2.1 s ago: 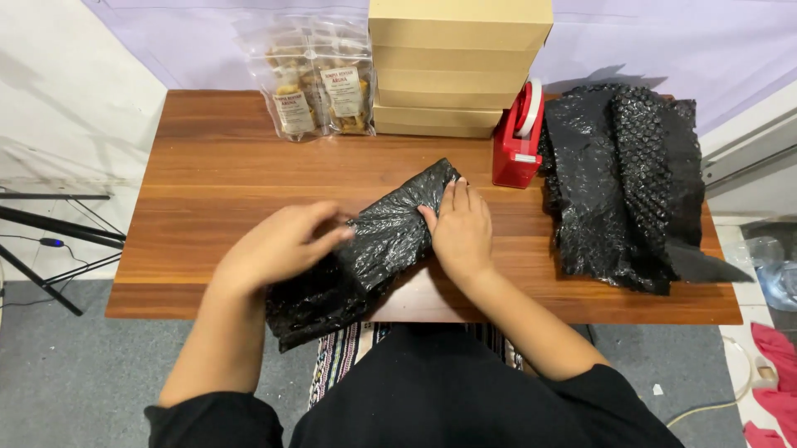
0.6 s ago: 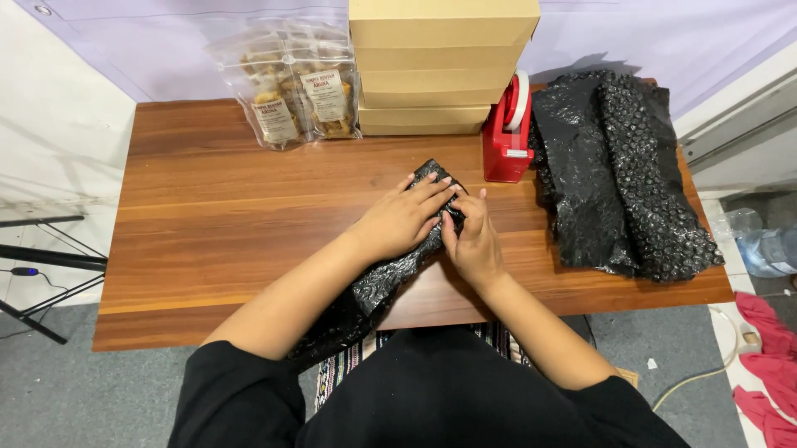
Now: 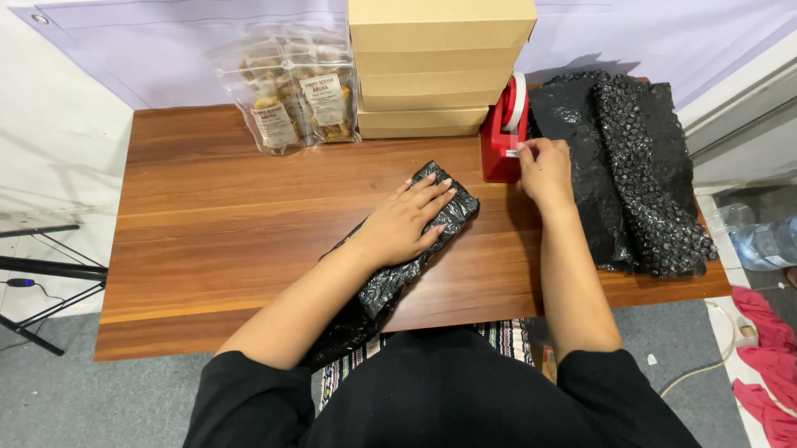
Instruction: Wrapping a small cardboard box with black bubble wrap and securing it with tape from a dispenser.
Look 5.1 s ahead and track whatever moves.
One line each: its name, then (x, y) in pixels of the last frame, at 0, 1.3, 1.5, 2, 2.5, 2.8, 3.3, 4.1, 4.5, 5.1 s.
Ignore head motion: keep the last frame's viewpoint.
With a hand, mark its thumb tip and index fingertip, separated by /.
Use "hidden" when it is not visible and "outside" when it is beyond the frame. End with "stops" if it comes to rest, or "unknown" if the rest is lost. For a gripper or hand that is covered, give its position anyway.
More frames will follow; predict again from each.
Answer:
strip of clear tape: hidden (514, 156) (513, 163) (506, 172) (498, 184) (482, 172) (460, 171) (477, 162) (481, 178) (452, 183)
right hand: (520, 147)/(526, 149) (519, 155)/(517, 159) (518, 163)/(517, 166) (508, 173)/(509, 178) (499, 188)/(500, 178) (483, 172)/(481, 153) (464, 171)/(454, 118) (480, 163)/(475, 157) (484, 175)/(485, 158) (448, 184)/(464, 149)

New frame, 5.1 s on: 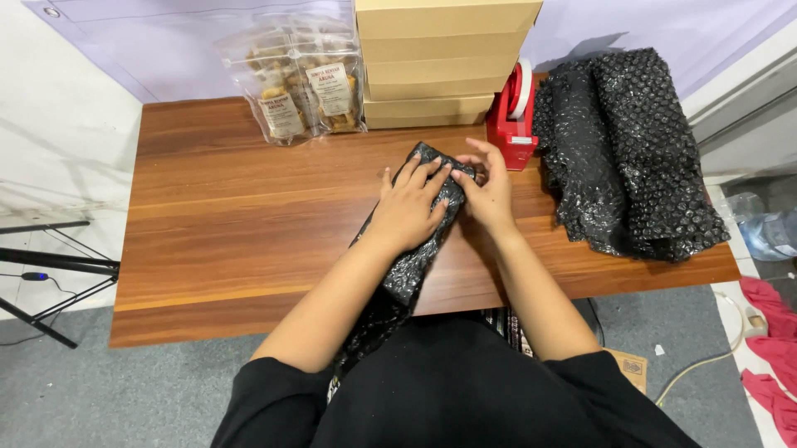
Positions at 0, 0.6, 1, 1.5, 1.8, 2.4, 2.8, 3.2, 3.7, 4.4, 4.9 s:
box wrapped in black bubble wrap: (410, 233) (425, 237) (453, 230) (464, 240) (465, 234) (457, 225) stops
strip of clear tape: (458, 169) (437, 157) hidden hidden hidden hidden hidden hidden hidden hidden hidden
left hand: (443, 205)/(449, 171) (418, 204)/(427, 167) (430, 206)/(425, 171) (435, 208)/(424, 178) (402, 189)/(413, 177) (362, 186)/(346, 151) (377, 171)/(378, 154) (377, 183)/(395, 171) (373, 177)/(393, 170) (392, 182)/(392, 167) (391, 184)/(393, 173)
right hand: (454, 170)/(470, 135) (437, 162)/(438, 129) (424, 157)/(414, 128) (427, 178)/(410, 146) (424, 176)/(410, 150) (413, 180)/(391, 157) (413, 183)/(392, 159) (414, 178)/(396, 150) (427, 142)/(418, 127) (417, 169)/(406, 151) (408, 173)/(399, 134)

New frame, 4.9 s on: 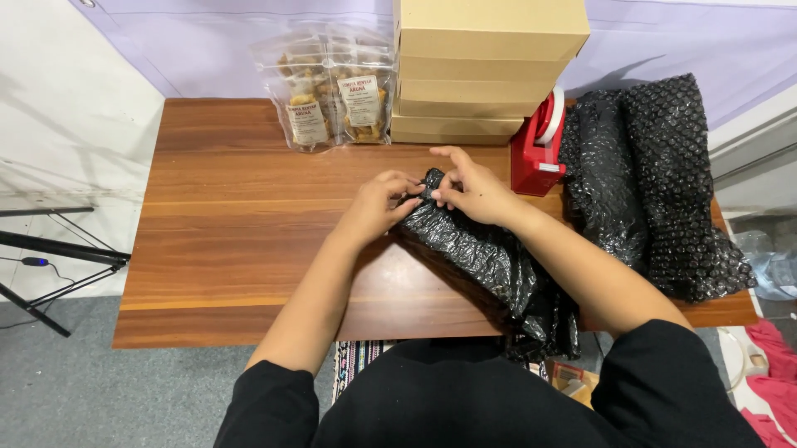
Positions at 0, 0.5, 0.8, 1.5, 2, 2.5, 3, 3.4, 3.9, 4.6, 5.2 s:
left hand: (417, 204)/(420, 193) (419, 203)/(420, 193) (418, 204)/(420, 194) (419, 204)/(419, 196) (426, 196)/(421, 188) (423, 193)/(421, 181) (422, 192)/(421, 179) (431, 212)/(435, 195) (446, 235)/(433, 198) stops
right hand: (436, 195)/(430, 155) (430, 198)/(432, 158) (428, 199)/(433, 159) (430, 201)/(441, 167) (431, 203)/(439, 166) (433, 203)/(439, 165) (470, 214)/(465, 179) (474, 216)/(469, 183) (478, 219)/(473, 186) stops

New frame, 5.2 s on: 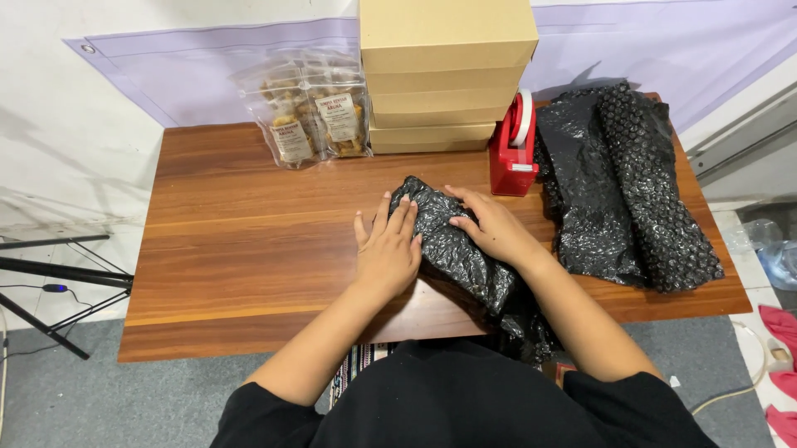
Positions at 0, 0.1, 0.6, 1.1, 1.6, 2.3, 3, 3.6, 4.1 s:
box wrapped in black bubble wrap: (457, 251) (456, 252) (458, 255) (457, 251) (461, 250) (460, 250) (431, 238) (424, 236) (410, 238)
left hand: (419, 238)/(415, 207) (419, 239)/(414, 207) (420, 241)/(420, 209) (394, 230)/(382, 198) (406, 235)/(399, 201) (406, 236)/(408, 211) (399, 225)/(390, 191) (453, 279)/(465, 253) (476, 296)/(469, 253)
right hand: (447, 216)/(445, 185) (447, 216)/(445, 185) (450, 222)/(448, 188) (478, 252)/(475, 224) (474, 248)/(475, 225) (477, 249)/(478, 225) (440, 229)/(441, 207) (480, 272)/(475, 225) (467, 236)/(458, 212)

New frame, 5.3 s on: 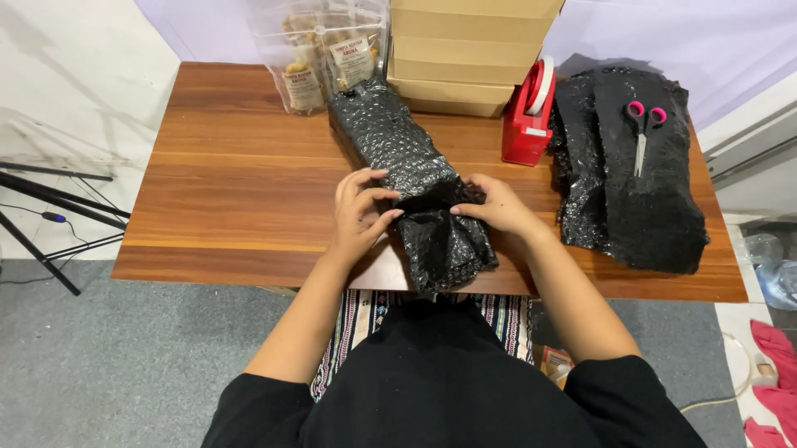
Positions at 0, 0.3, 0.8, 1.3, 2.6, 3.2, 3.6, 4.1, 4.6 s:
left hand: (402, 211)/(397, 194) (409, 239)/(407, 223) (401, 239)/(383, 223) (397, 249)/(400, 218) (425, 283)/(426, 269) (447, 257)/(444, 232) (454, 254)/(448, 234) (458, 251)/(449, 221) (448, 220)/(441, 200)
right hand: (453, 210)/(458, 184) (472, 227)/(472, 193) (418, 255)/(416, 239) (423, 266)/(420, 246) (457, 309)/(437, 272) (462, 205)/(473, 191) (464, 204)/(473, 194) (457, 200)/(468, 188) (456, 207)/(465, 194)

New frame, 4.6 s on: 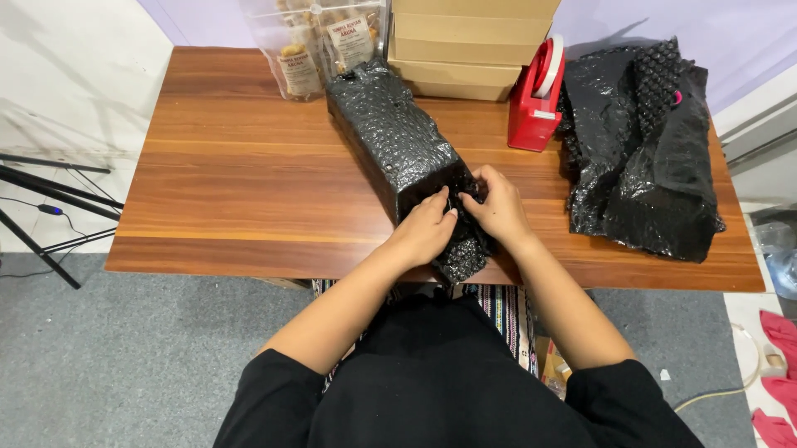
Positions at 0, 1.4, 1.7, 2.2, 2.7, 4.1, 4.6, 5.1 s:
left hand: (453, 209)/(446, 188) (466, 268)/(458, 239) (482, 305)/(478, 268) (394, 210)/(412, 198) (426, 224)/(417, 207) (432, 207)/(420, 196) (424, 221)/(419, 217) (406, 230)/(422, 204)
right hand: (462, 196)/(471, 182) (443, 195)/(448, 189) (444, 196)/(451, 191) (443, 196)/(451, 192) (441, 196)/(450, 192) (441, 198)/(449, 193) (440, 197)/(449, 191) (449, 194)/(441, 197)

